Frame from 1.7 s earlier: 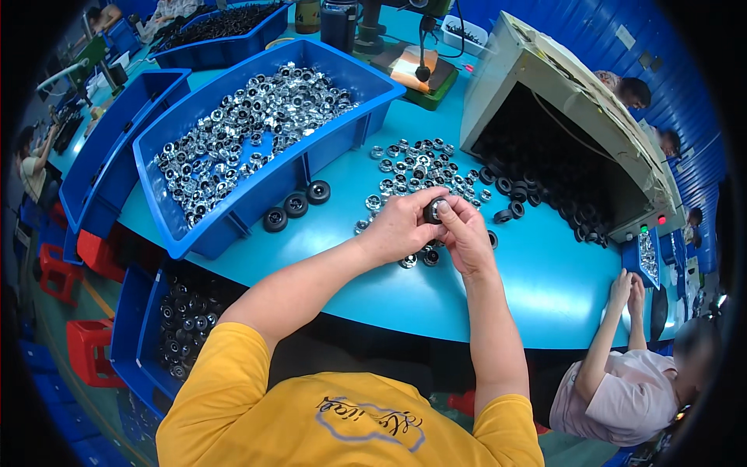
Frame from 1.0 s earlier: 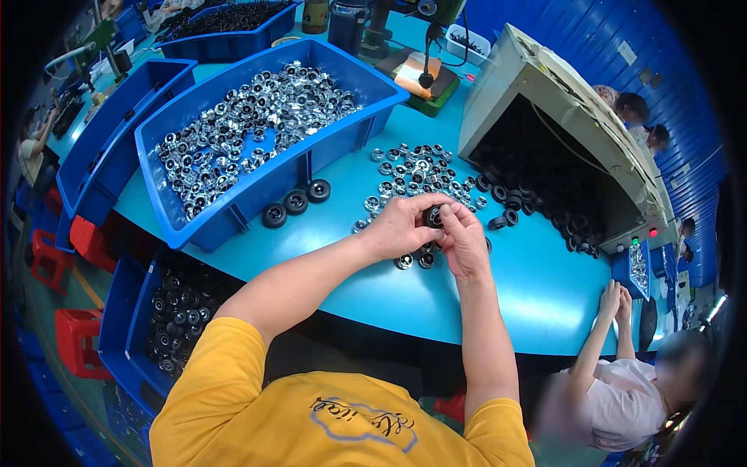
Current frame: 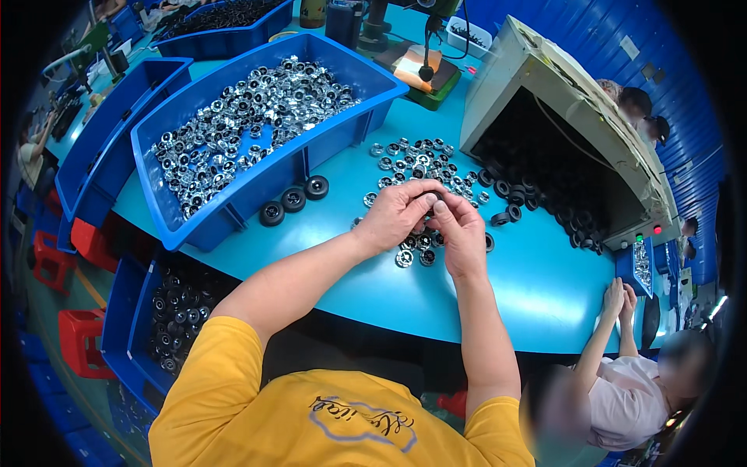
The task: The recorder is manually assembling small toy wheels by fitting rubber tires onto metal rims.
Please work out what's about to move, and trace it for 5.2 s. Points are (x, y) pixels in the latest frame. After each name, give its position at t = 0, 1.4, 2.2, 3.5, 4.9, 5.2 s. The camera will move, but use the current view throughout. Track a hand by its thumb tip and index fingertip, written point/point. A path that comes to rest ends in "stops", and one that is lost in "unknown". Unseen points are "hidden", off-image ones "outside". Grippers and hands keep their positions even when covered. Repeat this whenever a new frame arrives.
left hand: (434, 199)/(447, 195) (432, 203)/(440, 188) (427, 192)/(431, 178) (432, 219)/(447, 190) (435, 212)/(439, 184) (429, 207)/(437, 186)

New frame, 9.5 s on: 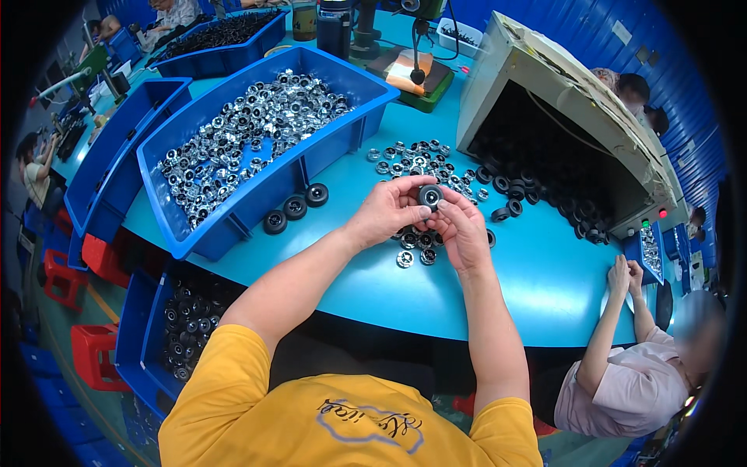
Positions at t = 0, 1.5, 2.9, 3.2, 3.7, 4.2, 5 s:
black toy wheel with chrome rim: (431, 196) (342, 170) stops
black rubber tire: (500, 215) (409, 178) (404, 183) (396, 191) (399, 199) (408, 201) (414, 195)
chrome wheel rim: hidden hidden hidden (437, 215) (436, 198) (432, 202) (440, 200)
left hand: (429, 212)/(436, 183) (408, 179)/(416, 173) (401, 182)/(414, 166) (392, 191)/(418, 169) (396, 197)/(424, 178) (405, 196)/(416, 192) (401, 178)/(417, 193)
right hand: (443, 202)/(436, 190) (416, 185)/(420, 175) (432, 225)/(429, 202) (437, 230)/(432, 205) (442, 199)/(437, 189) (412, 214)/(416, 190) (424, 198)/(422, 187)

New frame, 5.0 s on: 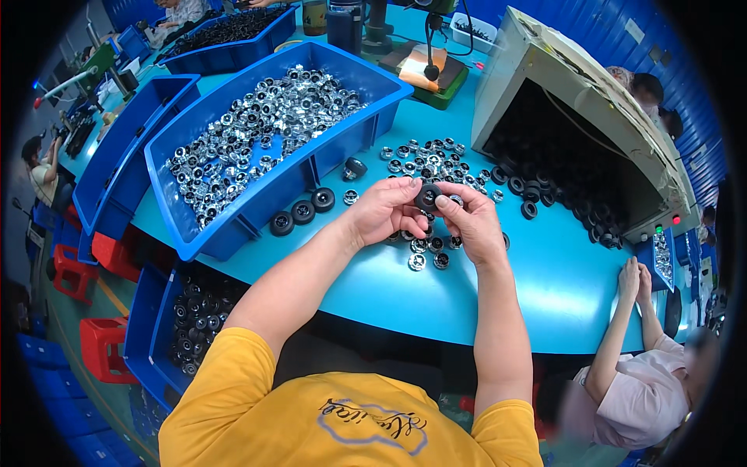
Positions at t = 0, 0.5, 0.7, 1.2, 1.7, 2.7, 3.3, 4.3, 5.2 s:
black rubber tire: (428, 197) (427, 192) (426, 191) (423, 188) (422, 187) (423, 187) (422, 184) (424, 188) (423, 180)
chrome wheel rim: (454, 202) (461, 191) (463, 185) (459, 186) (454, 188) (452, 194) (451, 195) (450, 195) (440, 197)
left hand: (414, 179)/(431, 194) (410, 171)/(432, 190) (409, 170)/(430, 189) (406, 169)/(429, 186) (405, 170)/(425, 182) (413, 182)/(423, 176) (425, 206)/(424, 161) (425, 209)/(427, 160) (417, 183)/(430, 162)
right hand: (438, 200)/(436, 188) (468, 184)/(455, 168) (471, 183)/(461, 168) (459, 190)/(456, 171) (456, 195)/(457, 178) (453, 199)/(455, 182) (453, 201)/(454, 183) (450, 202)/(451, 183) (437, 207)/(440, 187)

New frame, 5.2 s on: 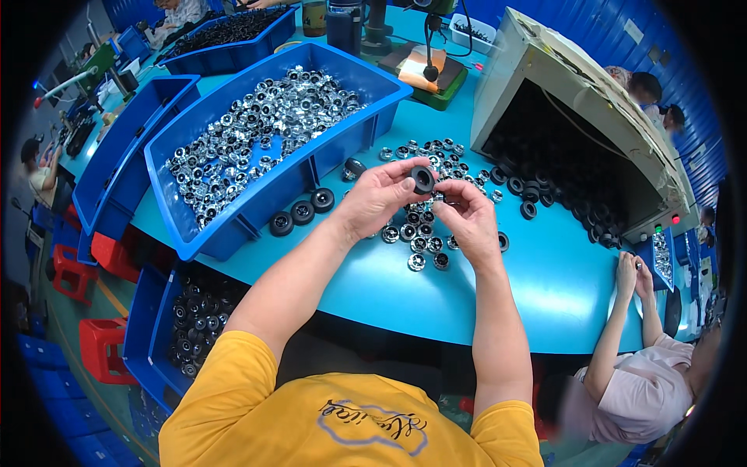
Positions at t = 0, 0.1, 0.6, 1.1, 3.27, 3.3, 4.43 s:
black rubber tire: (421, 180) (420, 179) (422, 184) (421, 182) (426, 183) (428, 183) (431, 193)
left hand: (416, 183)/(428, 163) (412, 178)/(428, 161) (414, 180)/(430, 167) (411, 174)/(429, 166) (417, 181)/(421, 184) (420, 183)/(423, 183) (422, 194)/(426, 197)
right hand: (436, 207)/(438, 187) (439, 202)/(441, 183) (439, 204)/(445, 182) (435, 206)/(442, 185) (423, 201)/(425, 194) (426, 200)/(427, 193) (435, 201)/(435, 201)

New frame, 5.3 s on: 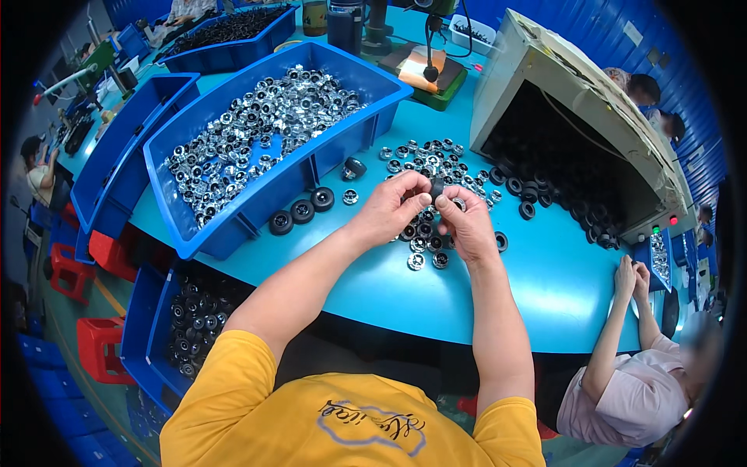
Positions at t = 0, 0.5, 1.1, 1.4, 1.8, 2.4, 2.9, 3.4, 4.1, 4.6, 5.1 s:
chrome wheel rim: hidden hidden hidden (456, 189) (454, 188) (437, 193) (435, 190) stops
left hand: (430, 200)/(428, 195) (426, 198)/(429, 197) (431, 210)/(433, 196) (424, 191)/(434, 195) (416, 180)/(429, 189) (422, 190)/(433, 191) (424, 188)/(430, 186) (422, 185)/(427, 185) (424, 189)/(427, 185) (423, 188)/(427, 183) (426, 187)/(432, 176)
right hand: (436, 198)/(438, 200) (443, 194)/(437, 190) (438, 196)/(440, 202) (457, 186)/(453, 188) (454, 188)/(452, 177) (437, 202)/(441, 185) (436, 201)/(441, 182) (433, 202)/(443, 188) (434, 200)/(444, 188) (434, 201)/(442, 191) (430, 204)/(436, 201)

